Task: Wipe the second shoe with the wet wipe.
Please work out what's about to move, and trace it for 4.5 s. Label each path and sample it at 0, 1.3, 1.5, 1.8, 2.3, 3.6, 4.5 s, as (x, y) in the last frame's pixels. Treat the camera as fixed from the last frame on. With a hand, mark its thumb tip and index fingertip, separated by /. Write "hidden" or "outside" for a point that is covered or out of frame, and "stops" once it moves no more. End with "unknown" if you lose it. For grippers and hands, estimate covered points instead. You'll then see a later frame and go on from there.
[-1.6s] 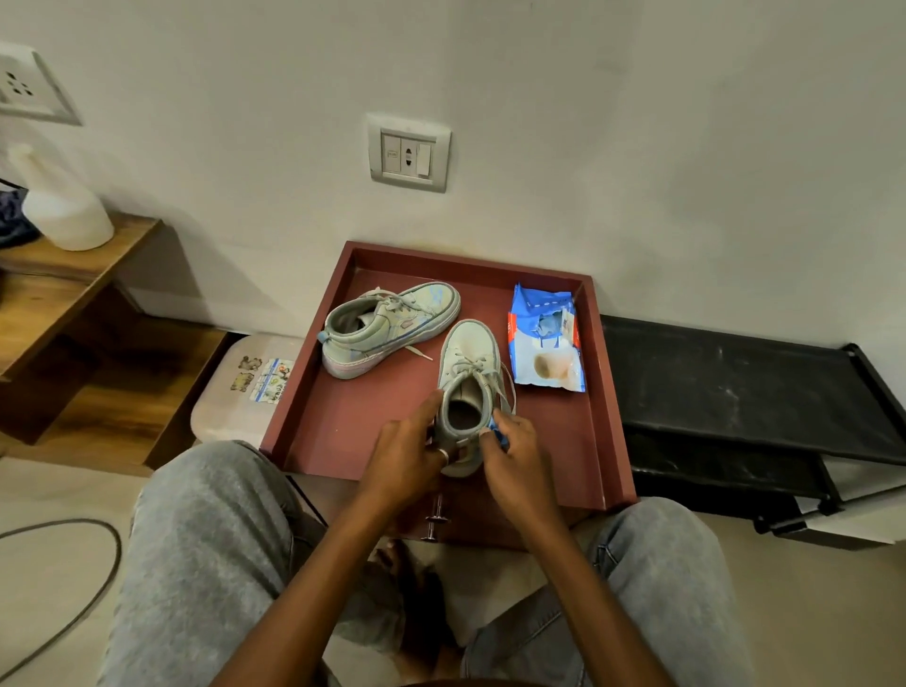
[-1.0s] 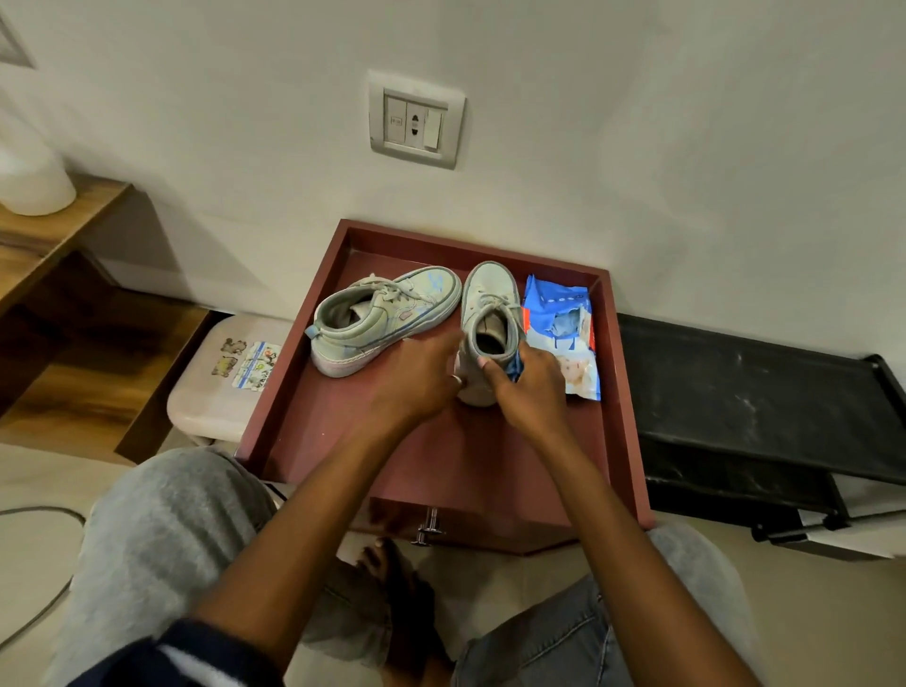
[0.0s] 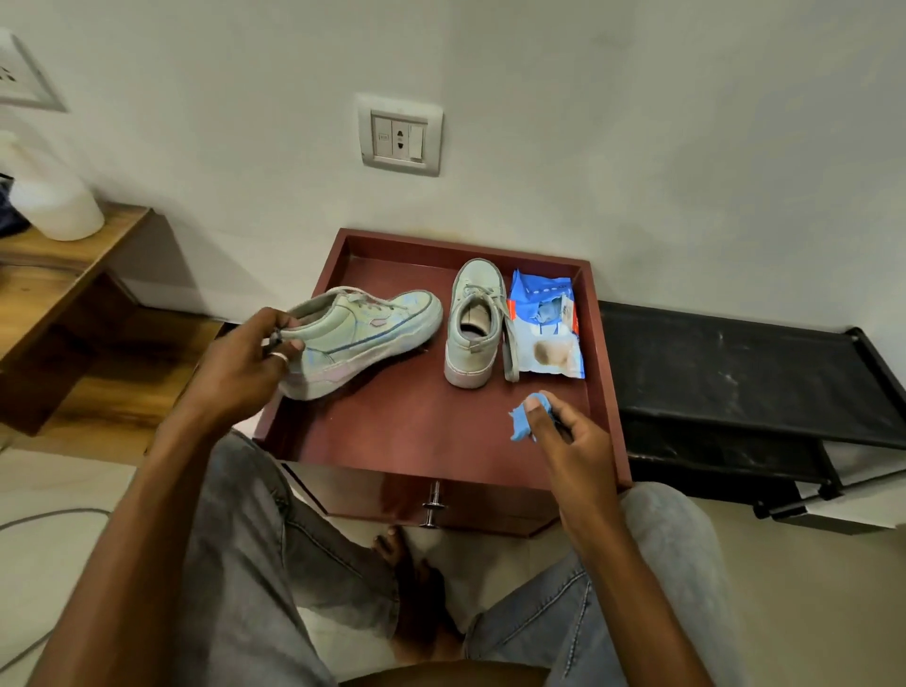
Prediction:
pale green sneaker: (357, 337) (465, 437) (468, 441) (476, 443) (481, 446) stops
blue wet wipe: (528, 415) (567, 421) (516, 432) (430, 412) (414, 423) (416, 418) (436, 414)
left hand: (295, 344)/(302, 339) (386, 415)/(396, 403) (397, 422)/(406, 409) (401, 425)/(413, 410) (375, 381)/(406, 424) (377, 372)/(409, 420) (372, 375)/(414, 423)
right hand: (528, 399)/(528, 390) (592, 411)/(582, 396) (526, 420)/(522, 397) (423, 465)/(409, 426) (380, 492)/(394, 439) (395, 475)/(423, 426) (405, 451)/(453, 411)

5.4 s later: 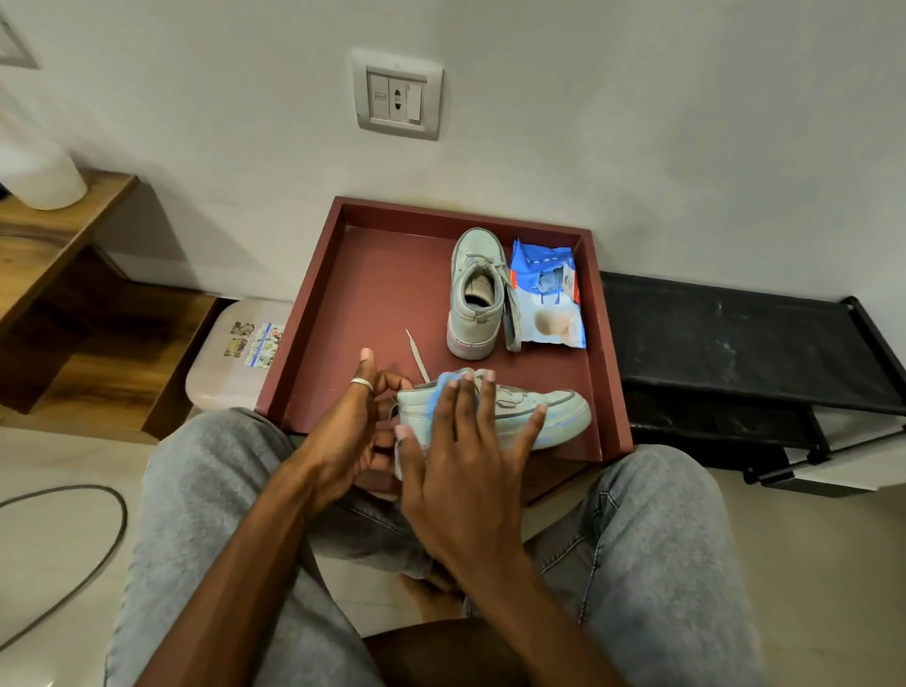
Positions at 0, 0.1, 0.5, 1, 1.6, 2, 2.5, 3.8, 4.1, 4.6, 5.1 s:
blue wet wipe: (443, 388) (411, 400) (460, 386) (461, 380) (417, 407) (415, 399) (425, 391) (458, 393) (467, 386) (524, 393) (526, 401)
left hand: (372, 347)/(415, 399) (370, 345)/(414, 399) (373, 349)/(416, 402) (375, 344)/(417, 397) (382, 341)/(423, 395) (376, 341)/(419, 397) (401, 353)/(434, 392) (424, 384)/(415, 395) stops
right hand: (408, 424)/(454, 378) (373, 452)/(422, 396) (433, 410)/(476, 371) (439, 403)/(475, 365) (361, 459)/(405, 404) (367, 458)/(415, 401) (391, 434)/(431, 386) (447, 417)/(472, 380) (444, 422)/(465, 380) (533, 414)/(536, 390) (544, 425)/(530, 391)

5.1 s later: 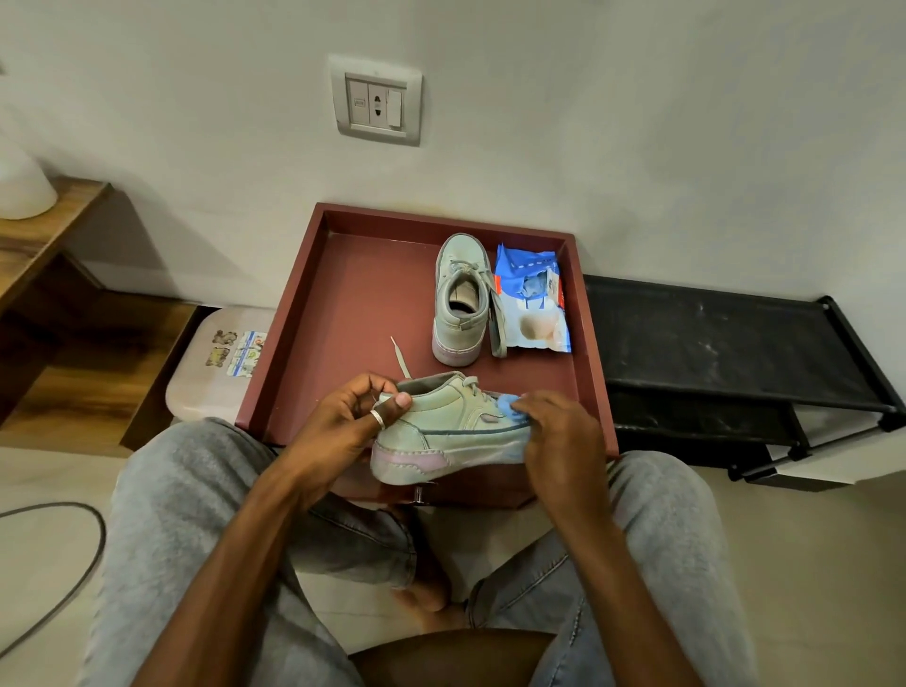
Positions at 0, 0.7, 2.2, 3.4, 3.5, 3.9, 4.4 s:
blue wet wipe: (511, 408) (492, 402) (399, 430) (506, 404) (476, 407) (521, 403) (521, 402)
left hand: (406, 397)/(403, 404) (401, 398)/(397, 404) (404, 386)/(399, 398) (407, 380)/(399, 393) (407, 380)/(399, 393) (403, 381)/(397, 393) (410, 384)/(404, 385)
right hand: (529, 431)/(515, 397) (495, 439)/(484, 402) (429, 457)/(406, 430) (522, 428)/(513, 397) (498, 433)/(482, 397) (539, 427)/(528, 396) (542, 425)/(527, 395)

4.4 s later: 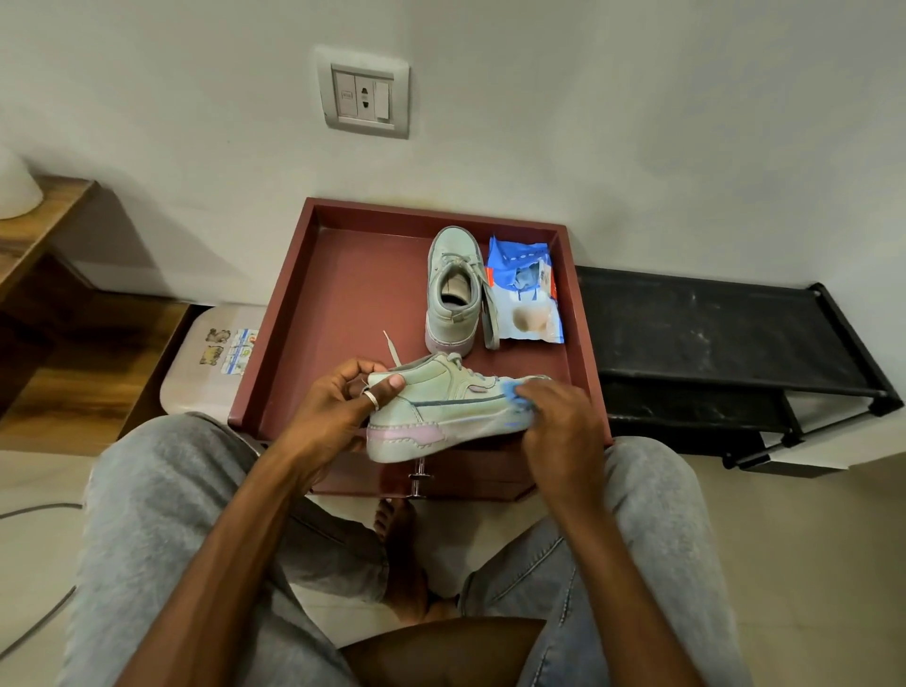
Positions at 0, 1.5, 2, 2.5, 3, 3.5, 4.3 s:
pale green sneaker: (452, 407) (450, 409) (451, 412) (434, 412) stops
blue wet wipe: (514, 392) (525, 396) (536, 411) (514, 414) (513, 390) (487, 400) (495, 406)
left hand: (401, 376)/(396, 378) (401, 391)/(410, 379) (403, 397)/(405, 378) (400, 418)/(373, 380) (410, 424)/(399, 403) (413, 420)/(406, 391) (414, 417)/(408, 387)
right hand: (535, 415)/(519, 385) (544, 414)/(529, 381) (544, 419)/(539, 400) (523, 423)/(516, 404) (516, 403)/(521, 384) (501, 423)/(485, 401) (502, 425)/(493, 406)

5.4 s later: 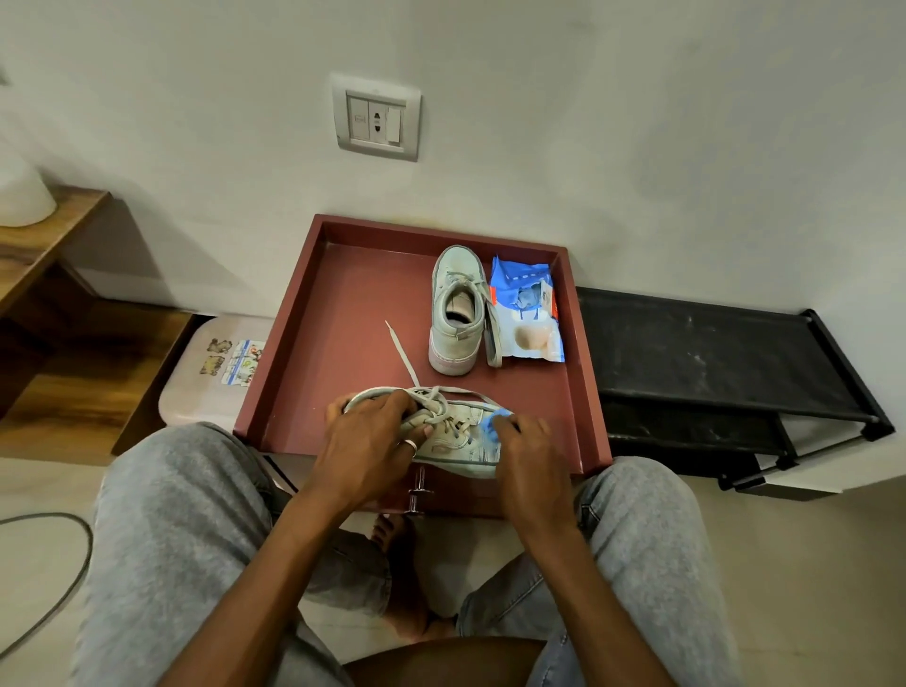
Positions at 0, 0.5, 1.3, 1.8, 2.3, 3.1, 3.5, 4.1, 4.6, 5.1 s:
pale green sneaker: (436, 431) (437, 433) (441, 433) (446, 428) (451, 429) (447, 435) (439, 429) (429, 416) stops
blue wet wipe: (494, 422) (496, 415) (517, 421) (517, 427) (432, 401) (489, 411) (523, 407) (416, 422) (504, 397) (462, 410)
left hand: (427, 420)/(414, 415) (430, 422)/(419, 416) (433, 421)/(416, 408) (420, 428)/(413, 421) (401, 359)/(390, 429) (436, 399)/(418, 424) (416, 394)/(408, 400) (403, 370)/(393, 388) stops
right hand: (494, 461)/(495, 424) (497, 447)/(496, 423) (519, 436)/(513, 418) (535, 445)/(518, 425) (442, 443)/(427, 411) (488, 439)/(485, 407) (542, 416)/(533, 396) (417, 458)/(409, 427) (508, 421)/(508, 398) (468, 432)/(467, 404)

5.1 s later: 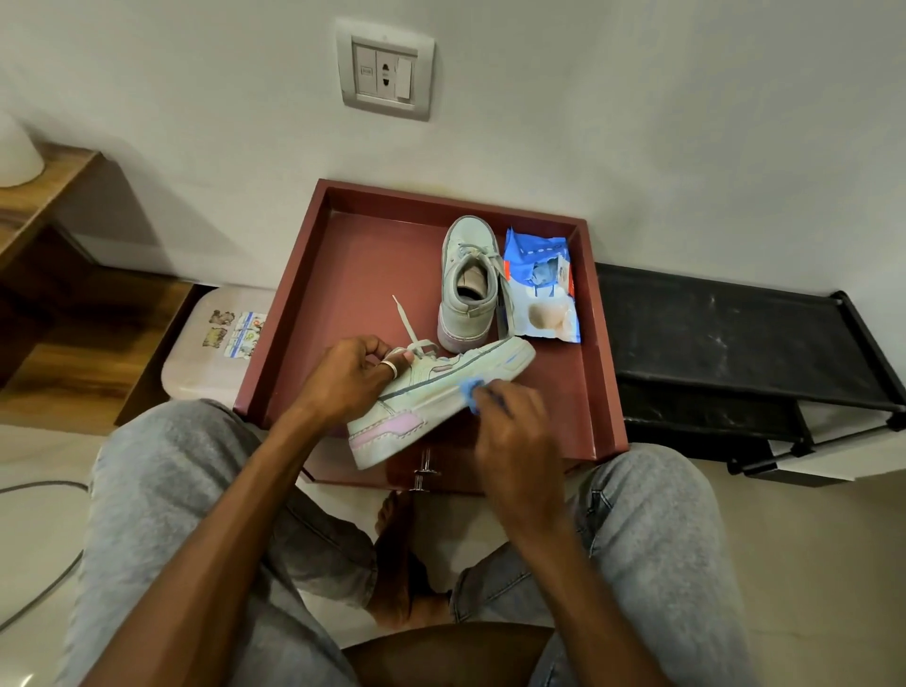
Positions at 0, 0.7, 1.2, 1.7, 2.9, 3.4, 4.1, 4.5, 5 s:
blue wet wipe: (473, 392) (491, 378) (493, 367) (488, 360) hidden (530, 362) (548, 371) (394, 411) (384, 428)
left hand: (409, 352)/(399, 370) (413, 354)/(401, 374) (413, 352)/(402, 374) (408, 345)/(393, 378) (405, 350)/(391, 381) (416, 348)/(384, 382) (422, 341)/(391, 375) (422, 349)/(402, 378) (425, 353)/(410, 379)
right hand: (479, 415)/(479, 386) (518, 380)/(508, 368) (493, 390)/(494, 367) (501, 393)/(492, 362) (542, 373)/(531, 352) (536, 374)/(529, 352) (544, 409)/(536, 378) (382, 461)/(372, 426) (386, 473)/(371, 446)

